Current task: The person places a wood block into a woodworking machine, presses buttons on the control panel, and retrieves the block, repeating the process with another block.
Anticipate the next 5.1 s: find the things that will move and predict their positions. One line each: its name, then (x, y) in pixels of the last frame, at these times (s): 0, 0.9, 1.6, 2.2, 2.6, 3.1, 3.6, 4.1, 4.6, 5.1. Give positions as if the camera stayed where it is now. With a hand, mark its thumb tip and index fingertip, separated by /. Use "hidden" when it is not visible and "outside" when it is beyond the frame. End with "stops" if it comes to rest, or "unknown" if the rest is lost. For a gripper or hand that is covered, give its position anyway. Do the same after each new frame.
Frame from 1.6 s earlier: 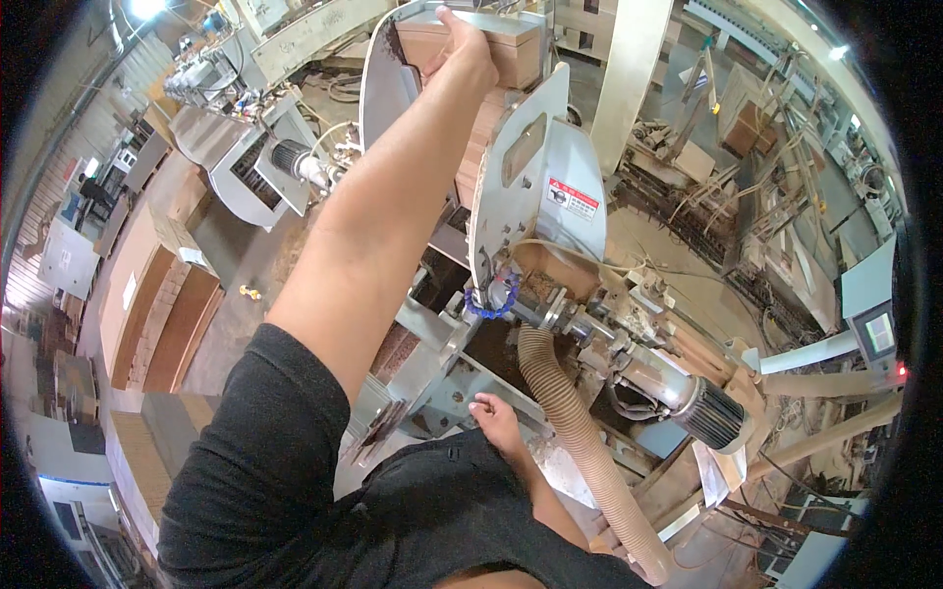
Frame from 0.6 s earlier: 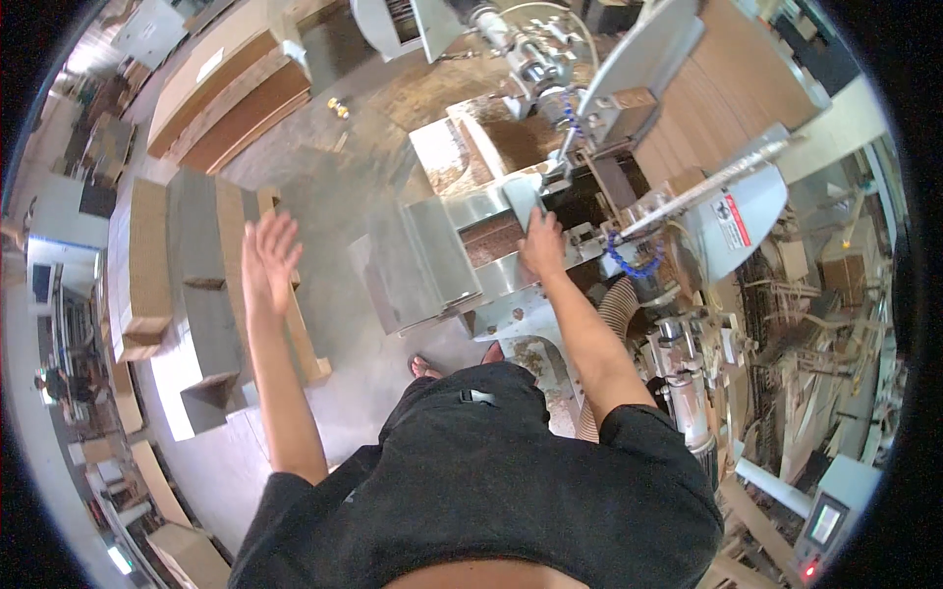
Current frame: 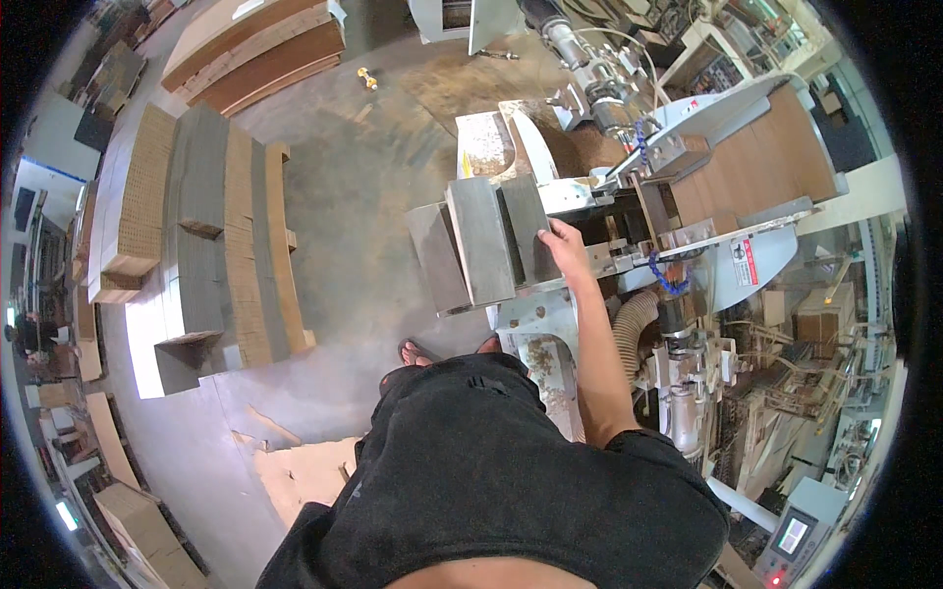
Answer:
grey wood board: hidden (616, 224) (593, 229) (520, 231) (520, 235) (520, 235) (520, 235) (520, 235) (520, 235) hidden
grey wood board: hidden hidden hidden hidden hidden hidden hidden (611, 208) (576, 228) (523, 232)
left hand: (382, 414)/(369, 404) (410, 250)/(428, 254) (391, 405)/(384, 401) (356, 349)/(361, 357) (359, 356)/(363, 361) (349, 351)/(350, 357) (370, 346)/(369, 345) (363, 346)/(365, 353) (380, 376)/(368, 370) (366, 348)/(373, 356)
right hand: (541, 233)/(537, 224) (534, 233)/(540, 224) (599, 222)/(604, 218) (528, 234)/(532, 228) (544, 240)/(548, 237) (549, 262)/(538, 269) (542, 261)/(534, 268) (599, 225)/(609, 222) (585, 230)/(588, 226) (538, 227)/(535, 220)

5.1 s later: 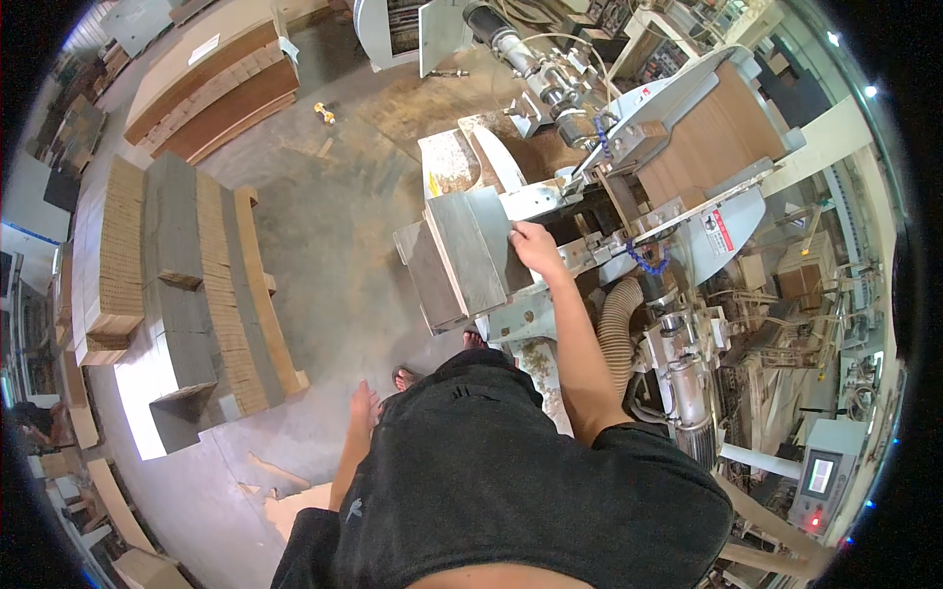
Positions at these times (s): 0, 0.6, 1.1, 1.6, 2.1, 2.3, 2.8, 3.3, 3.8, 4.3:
grey wood board: hidden hidden hidden hidden (593, 205) (574, 196) (544, 212) (501, 241) stops
left hand: (361, 381)/(369, 387) (370, 396)/(365, 399) (361, 380)/(364, 388) (368, 375)/(369, 383) (381, 393)/(376, 396) (371, 393)/(378, 400) (384, 411)/(376, 411) (361, 383)/(367, 387) (364, 394)/(360, 394) (361, 368)/(369, 378)
right hand: (513, 233)/(509, 228) (529, 256)/(525, 261) (521, 265)/(519, 267) (523, 264)/(522, 264) (568, 217)/(575, 211) (580, 215)/(590, 206) (556, 215)/(555, 215) (511, 237)/(516, 232) (538, 256)/(533, 263) (653, 173)/(647, 166)

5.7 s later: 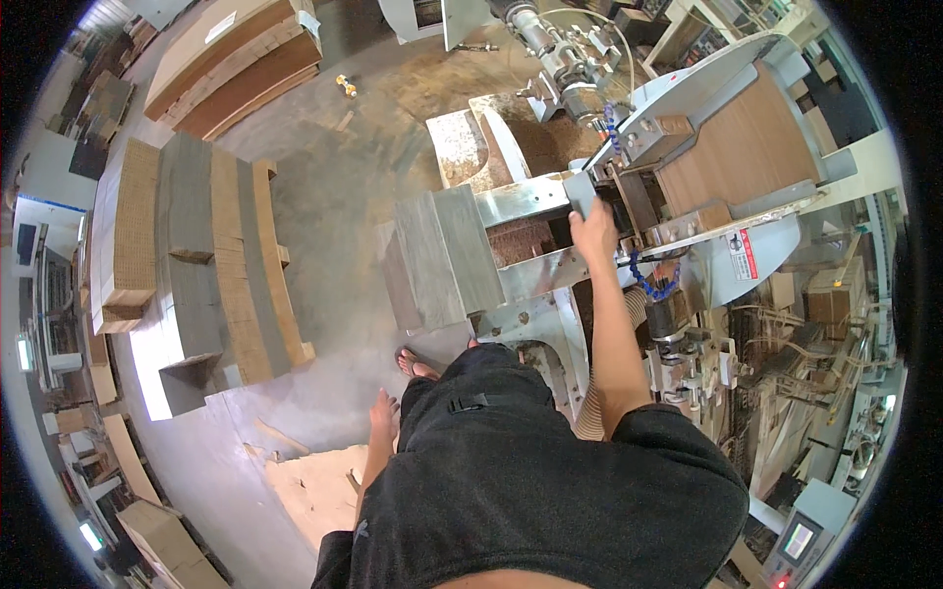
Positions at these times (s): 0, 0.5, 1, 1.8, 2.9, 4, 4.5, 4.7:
grey wood board: (582, 194) (560, 232) (487, 244) (475, 247) (475, 247) hidden hidden hidden
grey wood board: hidden hidden hidden hidden (628, 204) (488, 236) (477, 247) (474, 246)
left hand: (381, 390)/(387, 395) (384, 391)/(391, 393) (382, 370)/(381, 364) (341, 374)/(345, 376) (377, 350)/(383, 357) (389, 371)/(385, 366) (377, 377)/(372, 369) (375, 374)/(371, 370)
right hand: (577, 214)/(595, 202) (568, 227)/(567, 228) (506, 236)/(510, 234) (557, 268)/(558, 262) (581, 209)/(591, 204) (509, 227)/(505, 225) (505, 241)/(512, 223) (528, 248)/(534, 230)

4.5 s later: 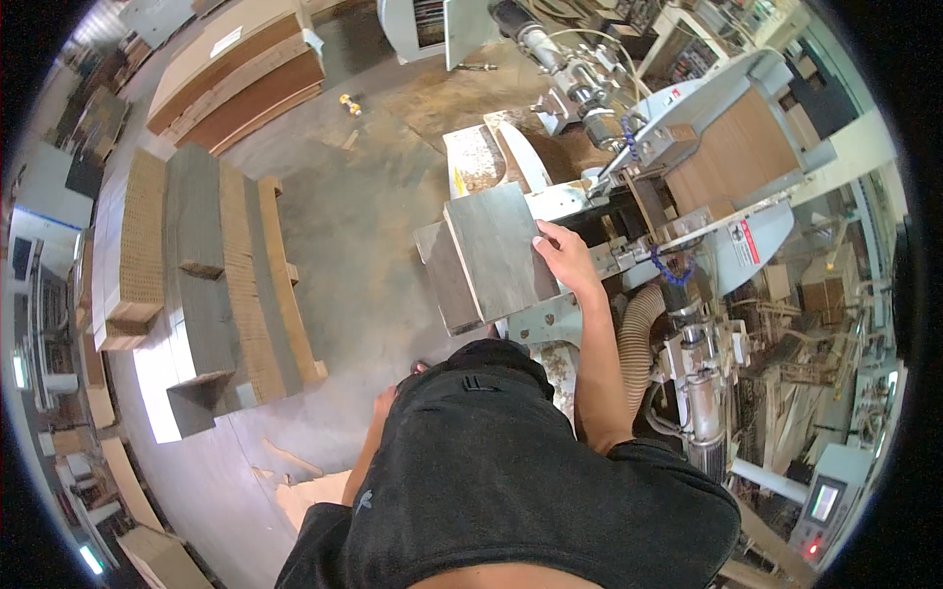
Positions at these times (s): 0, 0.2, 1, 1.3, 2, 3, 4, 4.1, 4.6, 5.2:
grey wood board: hidden hidden hidden hidden (611, 183) (554, 230) (523, 240) (523, 240) hidden hidden
stack of grey-faced wood boards: (445, 275) (445, 275) (445, 275) (445, 275) (445, 275) (445, 275) (445, 275) (423, 279) (624, 209) (793, 116)
left hand: (399, 393)/(393, 386) (397, 391)/(391, 387) (413, 358)/(413, 368) (421, 387)/(415, 387) (413, 396)/(411, 404) (408, 365)/(411, 365) (438, 262)/(439, 266) (416, 267)/(425, 270) (495, 155)/(500, 161) (796, 81)/(788, 99)
right hand: (539, 239)/(541, 224) (559, 244)/(561, 229) (587, 232)/(590, 220) (592, 212)/(600, 197) (611, 197)/(621, 190) (564, 227)/(560, 223) (560, 343)/(564, 335) (559, 345)/(562, 338) (545, 326)/(549, 317) (562, 329)/(565, 321)

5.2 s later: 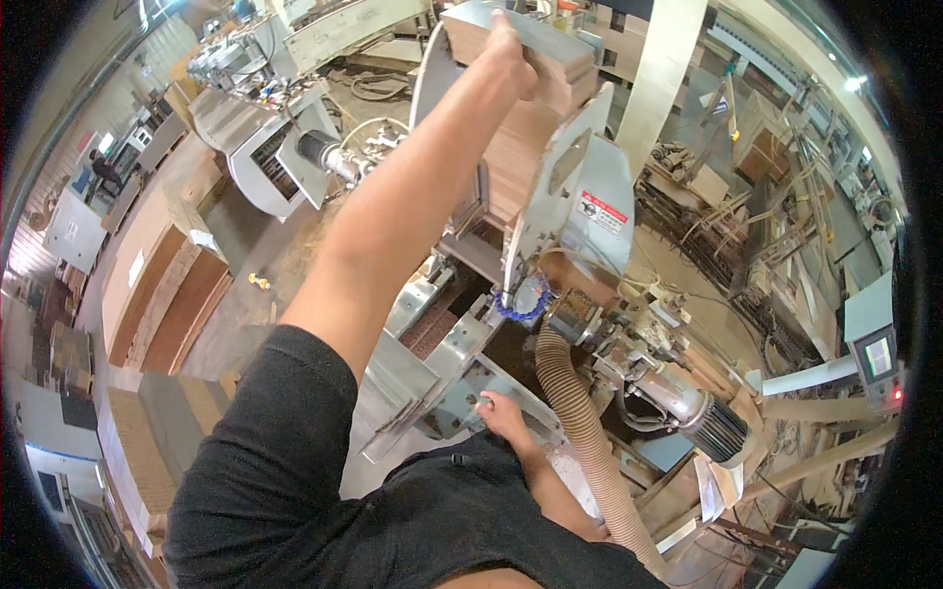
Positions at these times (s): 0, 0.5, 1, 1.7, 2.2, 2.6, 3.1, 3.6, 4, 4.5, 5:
grey wood board: hidden hidden (435, 277) (394, 362) hidden hidden hidden (386, 379) (386, 379) hidden hidden
grey wood board: hidden hidden hidden hidden hidden hidden hidden (467, 269) (442, 281) (390, 375) (382, 378)
left hand: (504, 15)/(524, 39) (495, 3)/(514, 20) (220, 227)/(240, 214) (439, 552)/(438, 554) (339, 542)/(348, 540) outside (351, 540)/(362, 539) (395, 527)/(405, 529) (375, 508)/(384, 508) (403, 528)/(415, 529) (387, 523)/(396, 523)
right hand: (478, 408)/(483, 397) (477, 397)/(482, 385) (458, 293)/(464, 271) (407, 355)/(410, 347) (421, 350)/(421, 353) (412, 358)/(408, 363) (408, 363)/(408, 363) (416, 339)/(424, 325) (467, 290)/(474, 280) (410, 368)/(405, 356) (404, 382)/(401, 368)

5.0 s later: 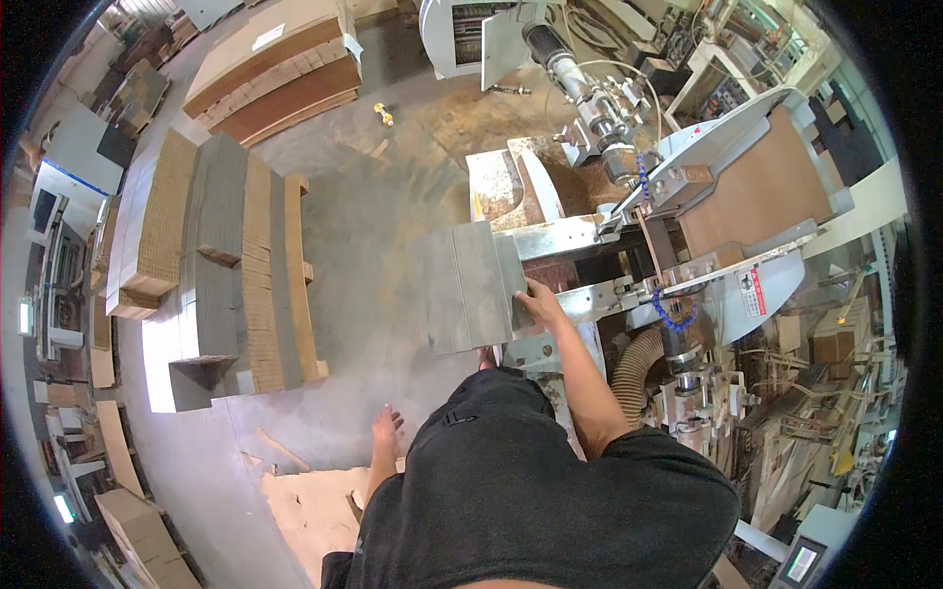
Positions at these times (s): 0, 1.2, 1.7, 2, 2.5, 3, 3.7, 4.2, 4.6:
grey wood board: hidden hidden hidden (636, 248) (613, 237) (522, 279) (506, 283) stops
left hand: (387, 407)/(391, 409) (377, 409)/(377, 411) (402, 369)/(402, 373) (401, 387)/(401, 391) (412, 406)/(412, 410) (412, 393)/(412, 397) (419, 406)/(415, 401) (414, 388)/(414, 390) (418, 389)/(414, 393)
right hand: (516, 295)/(518, 280) (522, 317)/(532, 300) (528, 320)/(535, 300) (554, 288)/(562, 275) (620, 260)/(630, 251) (531, 276)/(530, 270) (540, 288)/(535, 291) (550, 290)/(546, 287) (552, 289)/(548, 286)

